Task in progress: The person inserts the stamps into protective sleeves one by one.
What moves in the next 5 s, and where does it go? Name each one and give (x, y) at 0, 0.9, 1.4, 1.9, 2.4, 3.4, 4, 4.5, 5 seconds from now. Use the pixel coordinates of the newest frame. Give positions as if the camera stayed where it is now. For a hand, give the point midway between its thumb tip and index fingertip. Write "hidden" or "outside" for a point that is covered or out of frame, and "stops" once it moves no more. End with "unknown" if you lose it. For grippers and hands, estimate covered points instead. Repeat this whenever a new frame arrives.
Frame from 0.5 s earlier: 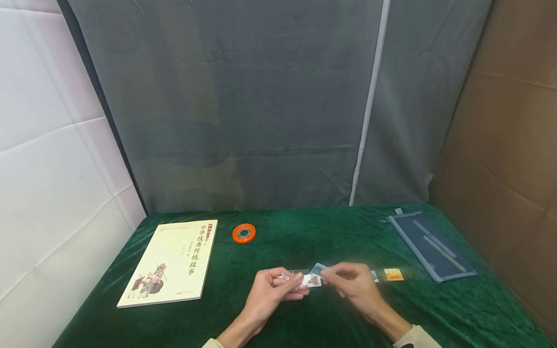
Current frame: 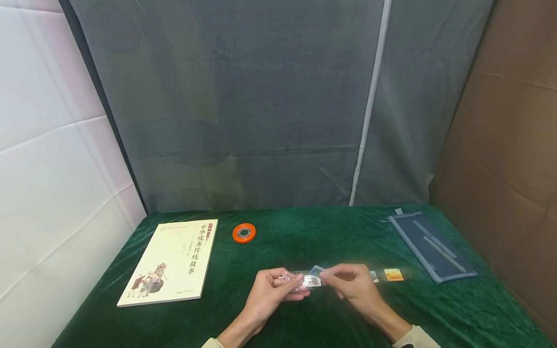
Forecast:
blue postage stamp: (319, 275) (318, 279) (323, 276) (323, 277) (322, 276) (321, 281) (316, 284) (311, 281) (308, 283)

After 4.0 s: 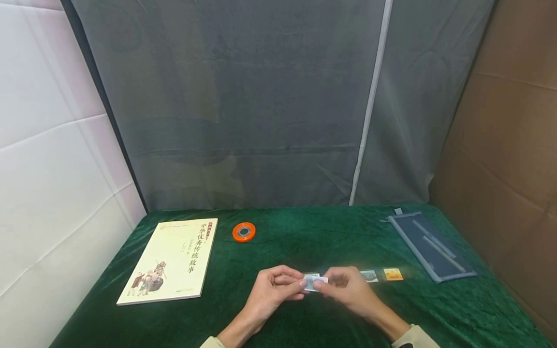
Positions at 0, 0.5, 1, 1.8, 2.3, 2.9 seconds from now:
blue postage stamp: (316, 283) (311, 280) (307, 282) (306, 284) (292, 272) (254, 279)
clear plastic stamp sleeve: (298, 280) (298, 277) (299, 279) (301, 281) (291, 271) (252, 278)
left hand: (292, 278) (291, 276) (293, 277) (293, 278) (277, 261) (239, 267)
right hand: (307, 284) (308, 278) (306, 282) (305, 283) (283, 262) (245, 270)

